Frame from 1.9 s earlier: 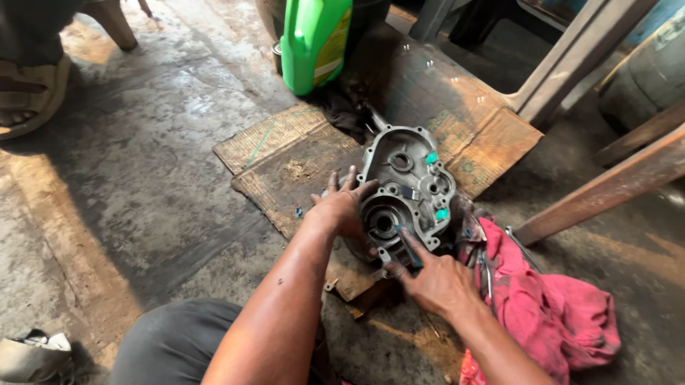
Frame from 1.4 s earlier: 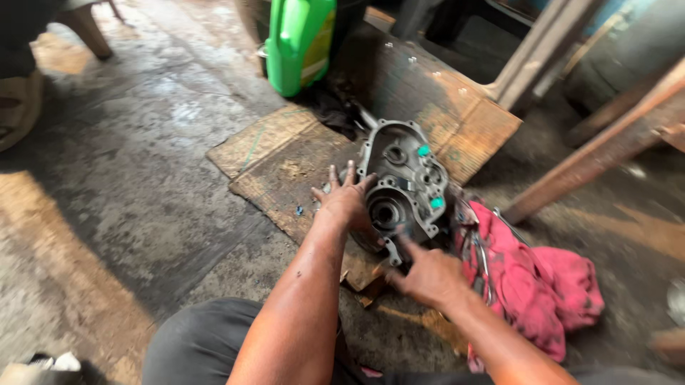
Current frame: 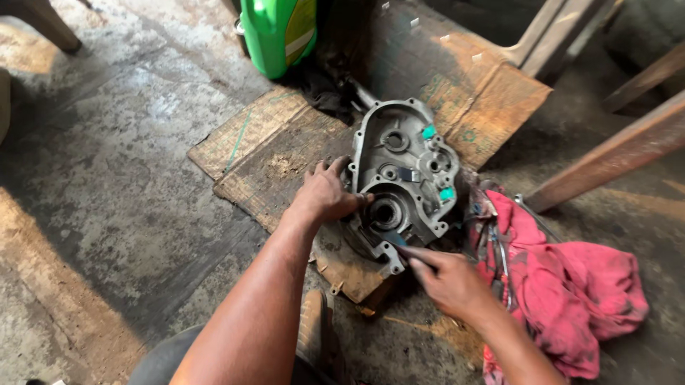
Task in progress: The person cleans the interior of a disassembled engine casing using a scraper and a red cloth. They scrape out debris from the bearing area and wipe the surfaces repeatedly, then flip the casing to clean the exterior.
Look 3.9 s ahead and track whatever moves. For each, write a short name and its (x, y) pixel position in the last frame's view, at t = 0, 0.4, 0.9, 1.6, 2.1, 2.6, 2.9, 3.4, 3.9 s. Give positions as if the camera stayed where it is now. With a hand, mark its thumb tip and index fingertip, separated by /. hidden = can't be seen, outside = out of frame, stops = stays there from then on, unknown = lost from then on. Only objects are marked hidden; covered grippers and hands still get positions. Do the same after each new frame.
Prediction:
grey metal engine casing: (400, 182) (399, 186) (388, 188) (386, 189) (392, 190) (390, 190) (389, 188) (387, 189) (382, 188)
flat blue scraper strip: (402, 247) (413, 265) (391, 260) (385, 252) (368, 234) (368, 236) (366, 226) (369, 224) (370, 207)
left hand: (373, 202)/(345, 156) (372, 207)/(346, 159) (361, 209)/(335, 164) (361, 210)/(331, 166) (354, 210)/(340, 167) (350, 207)/(339, 165) (349, 207)/(340, 165) (348, 208)/(337, 165) (346, 208)/(335, 165)
right hand: (418, 266)/(410, 250) (414, 269)/(424, 276) (406, 265)/(408, 254) (396, 269)/(391, 245) (397, 252)/(380, 234) (405, 256)/(374, 232) (400, 252)/(371, 228) (389, 239)/(362, 215) (383, 232)/(362, 206)

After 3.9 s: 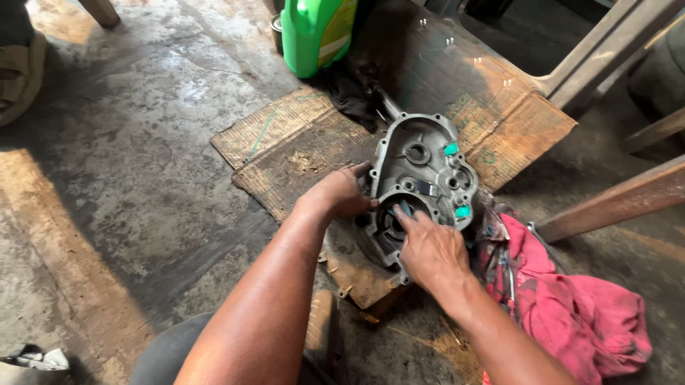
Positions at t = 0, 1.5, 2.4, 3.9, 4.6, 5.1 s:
flat blue scraper strip: (406, 211) hidden hidden (392, 217) (404, 243) (394, 238)
right hand: (416, 239)/(397, 208) (394, 221)/(391, 209) (404, 227)/(395, 212) (424, 229)/(396, 206) (409, 250)/(405, 237) (408, 249)/(406, 236)

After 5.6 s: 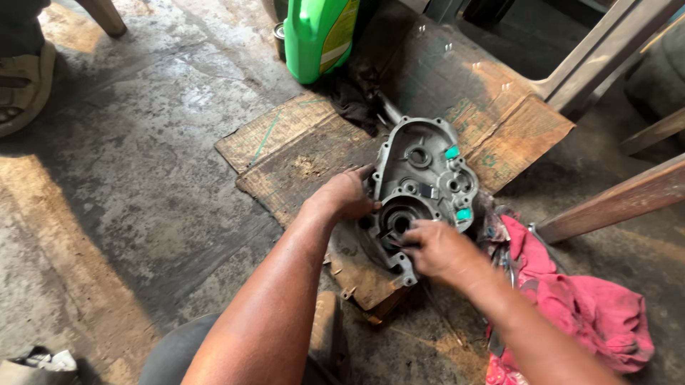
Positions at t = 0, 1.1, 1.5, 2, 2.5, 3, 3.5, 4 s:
flat blue scraper strip: (396, 243) (389, 242) (391, 244) (395, 269) (400, 296) (404, 325) stops
small grey scraper piece: hidden hidden hidden hidden hidden hidden (527, 283) (472, 290)
right hand: (398, 248)/(396, 237) (406, 253)/(389, 242) (417, 253)/(398, 241) (412, 258)/(406, 243) (431, 262)/(413, 246) (476, 316)/(486, 305) (519, 297)/(528, 292) (477, 291)/(475, 276)

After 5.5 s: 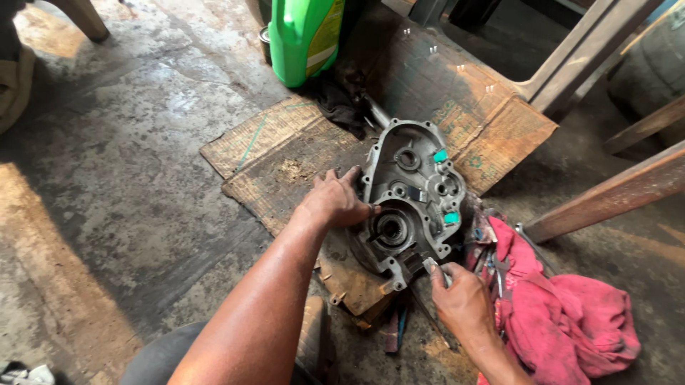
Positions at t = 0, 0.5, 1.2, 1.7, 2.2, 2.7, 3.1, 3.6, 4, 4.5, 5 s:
small grey scraper piece: (432, 267) (416, 257) (436, 264) (430, 267) (427, 264) (425, 270) (422, 270) (425, 259) (420, 266) (421, 263) (414, 256)
right hand: (432, 264)/(436, 271) (423, 257)/(423, 280) (433, 265)/(440, 273) (429, 269)/(437, 277) (427, 271)/(434, 272) (422, 272)/(429, 274) (421, 268)/(428, 274) (417, 260)/(421, 272) (420, 264)/(428, 277) (418, 261)/(426, 271) (422, 258)/(425, 269)

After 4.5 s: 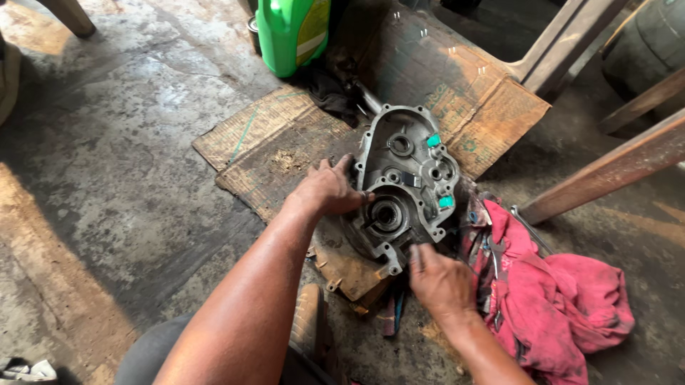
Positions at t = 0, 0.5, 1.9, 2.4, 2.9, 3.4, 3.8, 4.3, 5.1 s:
small grey scraper piece: (414, 249) (407, 242) (416, 235) (417, 233) (410, 232) (412, 230) (412, 233) (413, 252) (401, 241)
right hand: (411, 247)/(420, 257) (415, 244)/(419, 254) (413, 239)/(418, 242) (413, 238)/(418, 243) (410, 238)/(412, 242) (409, 235)/(414, 239) (407, 238)/(413, 239) (420, 252)/(419, 245) (406, 243)/(407, 247)

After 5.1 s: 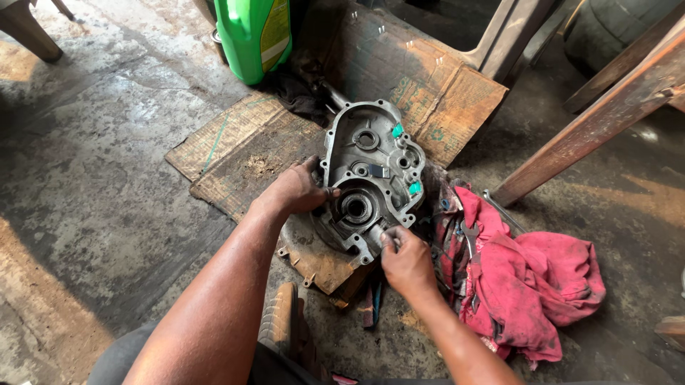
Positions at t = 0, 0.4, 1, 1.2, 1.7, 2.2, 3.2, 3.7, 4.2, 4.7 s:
small grey scraper piece: (379, 234) (375, 238) (387, 226) (378, 234) (373, 239) (446, 208) (392, 249) (409, 238) (389, 241) (390, 240)
right hand: (384, 235)/(386, 239) (378, 237)/(377, 247) (387, 228)/(393, 232) (380, 233)/(384, 241) (380, 231)/(383, 240) (452, 226)/(455, 210) (392, 247)/(392, 243) (400, 235)/(406, 230) (390, 240)/(391, 235) (393, 237)/(394, 229)

